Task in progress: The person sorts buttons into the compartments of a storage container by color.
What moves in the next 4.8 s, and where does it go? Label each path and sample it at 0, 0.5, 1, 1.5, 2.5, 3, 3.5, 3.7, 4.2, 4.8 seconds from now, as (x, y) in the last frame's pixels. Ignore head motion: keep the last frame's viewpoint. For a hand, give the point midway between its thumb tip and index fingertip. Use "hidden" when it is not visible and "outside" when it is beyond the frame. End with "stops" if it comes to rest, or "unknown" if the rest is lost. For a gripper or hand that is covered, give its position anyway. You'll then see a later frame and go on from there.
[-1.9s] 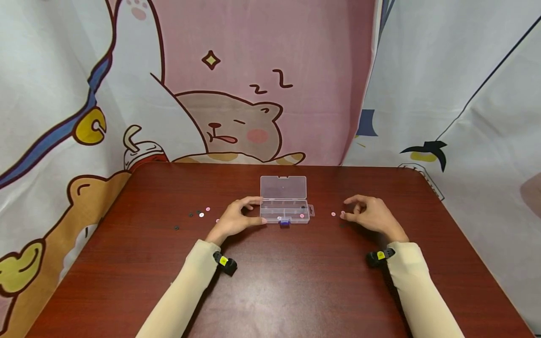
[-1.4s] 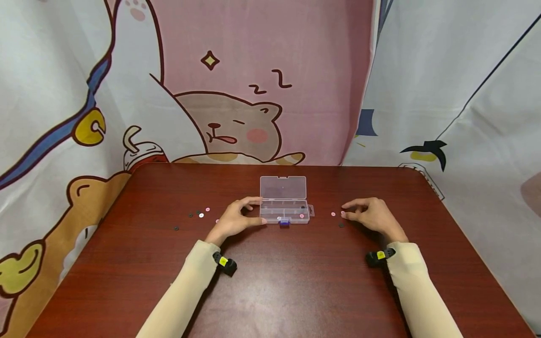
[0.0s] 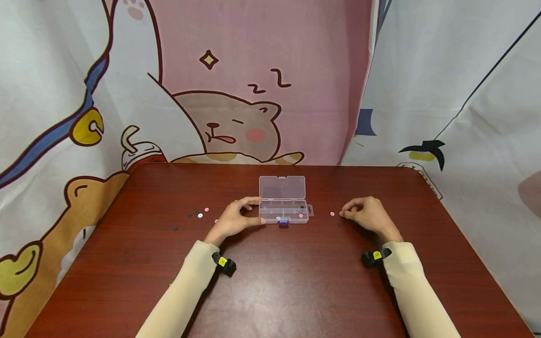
pink button: (341, 213) (341, 208) (337, 205) (327, 207) (308, 209) (300, 208) (296, 217) stops
right hand: (349, 213) (348, 208) (344, 205) (334, 206) (313, 210) (307, 209) (305, 208) (306, 207) (315, 204) (331, 205)

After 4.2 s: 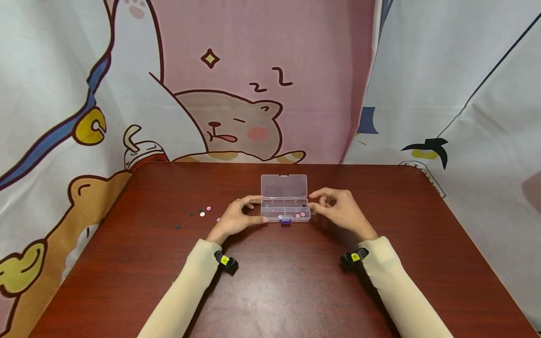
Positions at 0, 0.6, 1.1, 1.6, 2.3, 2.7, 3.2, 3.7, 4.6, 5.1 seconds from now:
black button: hidden hidden hidden (347, 217) (348, 215) (348, 216) (347, 216) (346, 214) (338, 206) (330, 202)
right hand: (316, 203) (333, 203) (345, 206) (354, 213) (356, 217) (356, 218) (355, 218) (354, 215) (347, 207) (338, 204)

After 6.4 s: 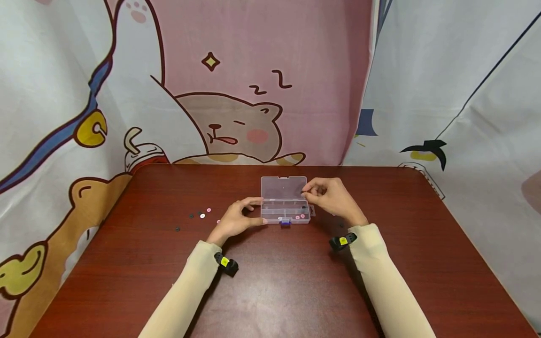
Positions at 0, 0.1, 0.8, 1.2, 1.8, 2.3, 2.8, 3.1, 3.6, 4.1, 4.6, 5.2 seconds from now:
black button: (303, 193) (300, 193) (298, 194) (293, 206) stops
right hand: (309, 195) (307, 195) (305, 194) (306, 192) (314, 189) (325, 191) (328, 195) (332, 199) (340, 207) (341, 213) stops

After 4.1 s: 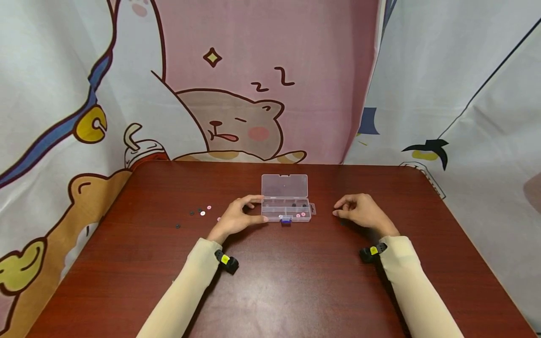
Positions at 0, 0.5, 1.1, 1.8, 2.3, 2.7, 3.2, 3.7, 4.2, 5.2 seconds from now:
pink button: (334, 212) (335, 213) (335, 213) (335, 212) (333, 208) (330, 206) (325, 204) (320, 204) (312, 203) (309, 203)
right hand: (341, 212) (342, 213) (341, 214) (342, 213) (340, 209) (337, 207) (332, 206) (327, 205) (320, 204) (316, 204)

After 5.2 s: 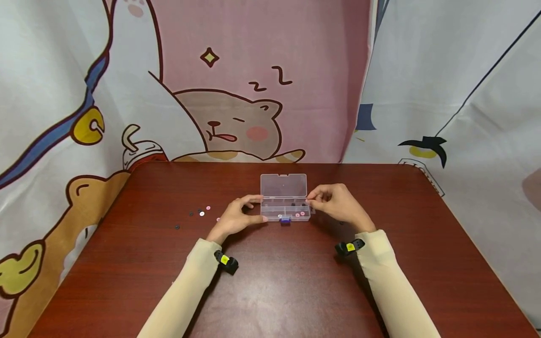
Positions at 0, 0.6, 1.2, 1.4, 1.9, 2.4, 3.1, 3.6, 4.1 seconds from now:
pink button: (308, 202) (300, 213) stops
right hand: (315, 203) (316, 202) (322, 202) (326, 203) (335, 208) (341, 213) (348, 220) (350, 223) (349, 225)

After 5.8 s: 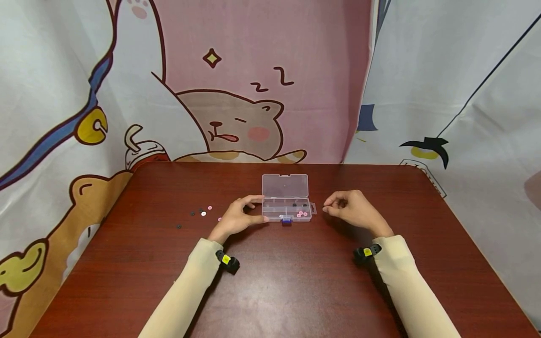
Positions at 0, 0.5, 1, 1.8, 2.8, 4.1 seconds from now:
black button: (324, 208) (318, 203) (310, 197) (303, 193) (299, 204) (299, 204)
right hand: (333, 210) (326, 205) (318, 199) (311, 195) (311, 197) (316, 211)

